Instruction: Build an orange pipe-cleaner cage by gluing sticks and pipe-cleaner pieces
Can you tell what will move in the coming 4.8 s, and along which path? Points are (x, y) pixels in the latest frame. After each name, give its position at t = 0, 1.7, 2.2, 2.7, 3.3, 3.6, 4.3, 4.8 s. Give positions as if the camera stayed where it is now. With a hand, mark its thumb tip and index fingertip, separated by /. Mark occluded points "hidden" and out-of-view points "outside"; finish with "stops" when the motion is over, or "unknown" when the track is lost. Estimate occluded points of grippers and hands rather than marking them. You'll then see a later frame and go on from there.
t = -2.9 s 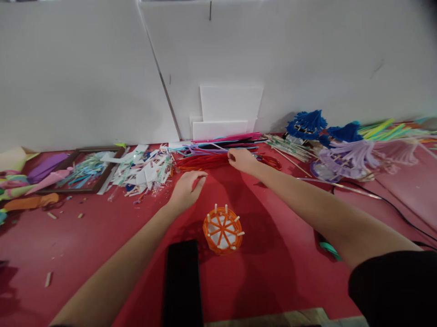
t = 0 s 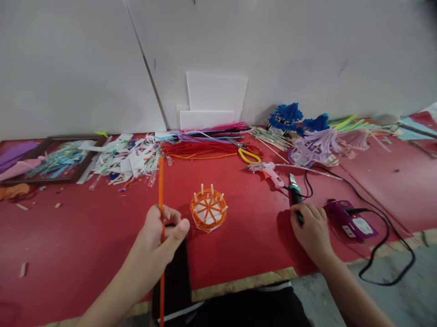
orange pipe-cleaner cage with wooden sticks: (208, 209) (212, 204) (216, 193) (217, 193) (208, 183) stops
long orange pipe cleaner: (162, 234) (180, 238) (181, 235) (188, 207) (189, 194) (197, 200) (196, 207) (198, 208)
scissors with yellow and red handles: (247, 153) (247, 153) (257, 139) (273, 174) (238, 167) (241, 174) (266, 207) (269, 212)
black and green utility knife: (296, 200) hidden (272, 147) stops
left hand: (184, 217)/(171, 224) (179, 205)/(201, 208) (189, 193)/(204, 196) (190, 205)/(187, 218) (194, 194)/(195, 197) (204, 198)/(202, 199) (206, 198)/(204, 202) (206, 199)/(205, 201)
right hand: (295, 213)/(291, 213) (249, 155)/(250, 150) (253, 145)/(255, 141) (260, 183)/(269, 193) (222, 173)/(219, 173) (227, 179)/(228, 180) (257, 209)/(268, 222) (258, 216)/(276, 228)

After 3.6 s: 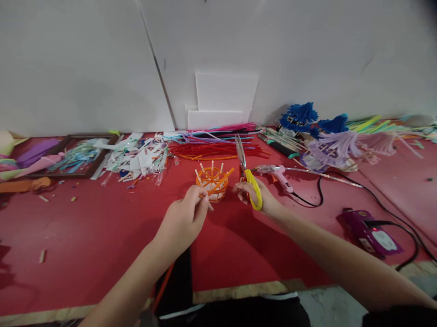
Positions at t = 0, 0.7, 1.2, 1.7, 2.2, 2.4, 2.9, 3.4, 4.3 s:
orange pipe-cleaner cage with wooden sticks: (212, 183) (212, 183) (212, 183) (212, 183) (212, 183) (212, 183) (212, 183) (205, 179) (192, 172)
long orange pipe cleaner: (200, 202) (199, 208) (200, 209) (200, 209) (200, 209) (200, 209) (193, 234) stops
scissors with yellow and red handles: (247, 175) (271, 214) (275, 219) (268, 215) (264, 215) (265, 214) (276, 236) (266, 237) (256, 229)
left hand: (207, 200)/(206, 200) (210, 199)/(207, 203) (210, 200)/(208, 203) (209, 201)/(208, 205) (208, 200)/(207, 204) (210, 200)/(209, 205) (213, 199)/(187, 170) unknown
right hand: (232, 180)/(233, 181) (263, 214)/(273, 228) (263, 221)/(282, 235) (255, 217)/(274, 232) (250, 220)/(268, 230) (251, 221)/(269, 229) (266, 237)/(283, 260) (253, 232)/(270, 258) (244, 226)/(262, 247)

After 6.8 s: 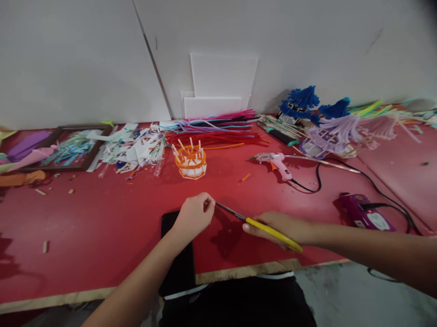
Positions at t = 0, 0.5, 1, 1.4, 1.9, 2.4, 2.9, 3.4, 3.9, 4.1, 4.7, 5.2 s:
long orange pipe cleaner: (203, 209) (188, 253) (206, 245) (193, 243) (200, 248) (201, 239) (216, 226) (219, 229) (223, 245) (230, 223) (223, 187) (227, 191)
scissors with yellow and red handles: (251, 222) (250, 215) (252, 214) (261, 215) stops
short orange pipe-cleaner piece: (245, 178) (245, 178) (245, 178) (245, 178) (245, 178) (245, 178) (240, 179) (230, 185) (233, 194) (254, 171) (236, 208) (231, 209)
pink hot glue gun: (277, 163) (277, 163) (277, 163) (277, 163) (282, 163) (294, 166) stops
left hand: (213, 204)/(212, 208) (210, 192)/(214, 191) (209, 190)/(211, 182) (214, 191)/(218, 173) (209, 194)/(211, 178) (213, 192)/(214, 191) (223, 181)/(220, 185) (232, 192)/(225, 196) (239, 201)/(229, 201) (233, 192)/(226, 193) (238, 199)/(234, 200) (236, 199)/(229, 199)
right hand: (239, 229)/(263, 236) (259, 219)/(259, 214) (275, 226)/(266, 218) (274, 224)/(271, 216) (288, 175)/(281, 169) (278, 187)/(272, 183) (241, 180)/(239, 183) (230, 192)/(231, 190) (230, 199)/(231, 194) (252, 173)/(255, 174) (238, 204)/(229, 208) (232, 217)/(228, 207)

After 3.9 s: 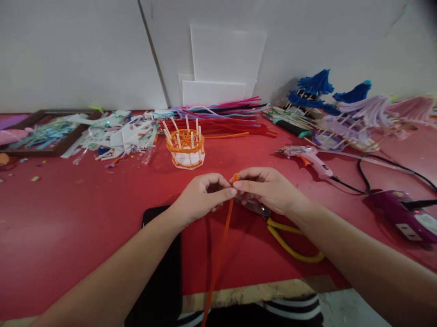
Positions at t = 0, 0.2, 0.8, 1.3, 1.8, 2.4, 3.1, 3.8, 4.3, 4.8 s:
long orange pipe cleaner: (221, 250) (233, 212) (224, 161) (229, 168) (221, 138) (217, 132) (216, 139) stops
short orange pipe-cleaner piece: (236, 179) (266, 149) (240, 198) (232, 200) (233, 197) (238, 174) stops
left hand: (245, 191)/(230, 194) (237, 177)/(226, 183) (243, 187)/(238, 191) (241, 185)/(230, 190) (240, 184)/(227, 188) (235, 179)/(230, 176) (236, 183)/(228, 177) stops
right hand: (232, 187)/(234, 184) (262, 152)/(266, 157) (243, 195)/(231, 200) (234, 214)/(228, 200) (234, 206)/(231, 202) (239, 191)/(239, 190) stops

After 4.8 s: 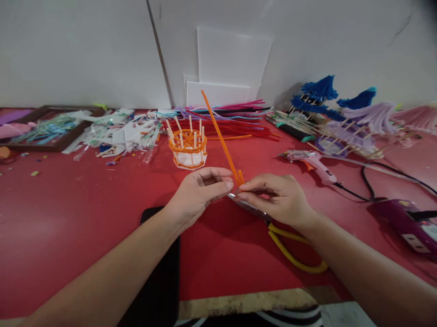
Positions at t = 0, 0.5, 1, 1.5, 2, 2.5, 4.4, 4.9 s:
long orange pipe cleaner: (222, 139) (220, 138) (209, 138) (207, 143) (206, 145) (212, 148) (239, 154) (244, 158)
scissors with yellow and red handles: (268, 221) (268, 221) (268, 221) (268, 221) (268, 221) (268, 221) hidden (314, 227)
short orange pipe-cleaner piece: (241, 178) (241, 177) (236, 184) (233, 186) (233, 188) (234, 192) (238, 211) (239, 215)
left hand: (239, 185)/(230, 176) (231, 174)/(219, 175) (235, 177)/(234, 173) (241, 183)/(232, 184) (239, 179)/(229, 183) (240, 183)/(222, 172) (246, 205)/(249, 194) (249, 208)/(253, 197)
right hand: (240, 194)/(239, 194) (240, 194)/(239, 195) (237, 200)/(234, 202) stops

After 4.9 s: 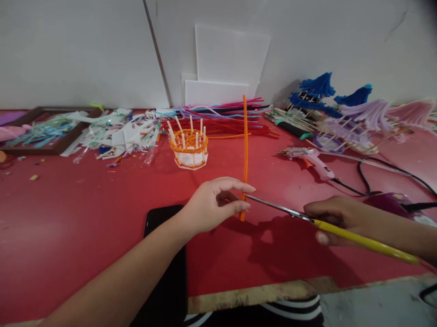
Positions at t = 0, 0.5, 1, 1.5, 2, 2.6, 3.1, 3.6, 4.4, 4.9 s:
long orange pipe cleaner: (246, 157) (252, 156) (255, 152) (257, 149) (230, 145) (229, 141) (236, 147) (236, 164) (259, 161) (241, 165)
scissors with yellow and red handles: (314, 222) (315, 224) (313, 224) (310, 225) (293, 203) (274, 202) stops
short orange pipe-cleaner piece: (243, 213) (244, 217) (244, 218) (243, 217) (236, 200) (237, 196) (242, 198) (249, 192) (247, 201) (247, 198)
left hand: (252, 206)/(256, 195) (254, 212)/(258, 201) (255, 214)/(258, 201) (254, 212)/(258, 199) (240, 195)/(241, 179) (244, 193)/(243, 177) (249, 196)/(246, 180) (245, 198)/(236, 175) (250, 198)/(238, 193) (254, 197)/(239, 189)
right hand: (301, 237)/(323, 235) (300, 240)/(330, 232) (301, 241)/(324, 233) (295, 240)/(319, 239) (294, 212)/(305, 216) (232, 207)/(232, 189) (240, 209)/(239, 192) (246, 199)/(243, 184) (242, 210)/(238, 193) (243, 206)/(243, 189)

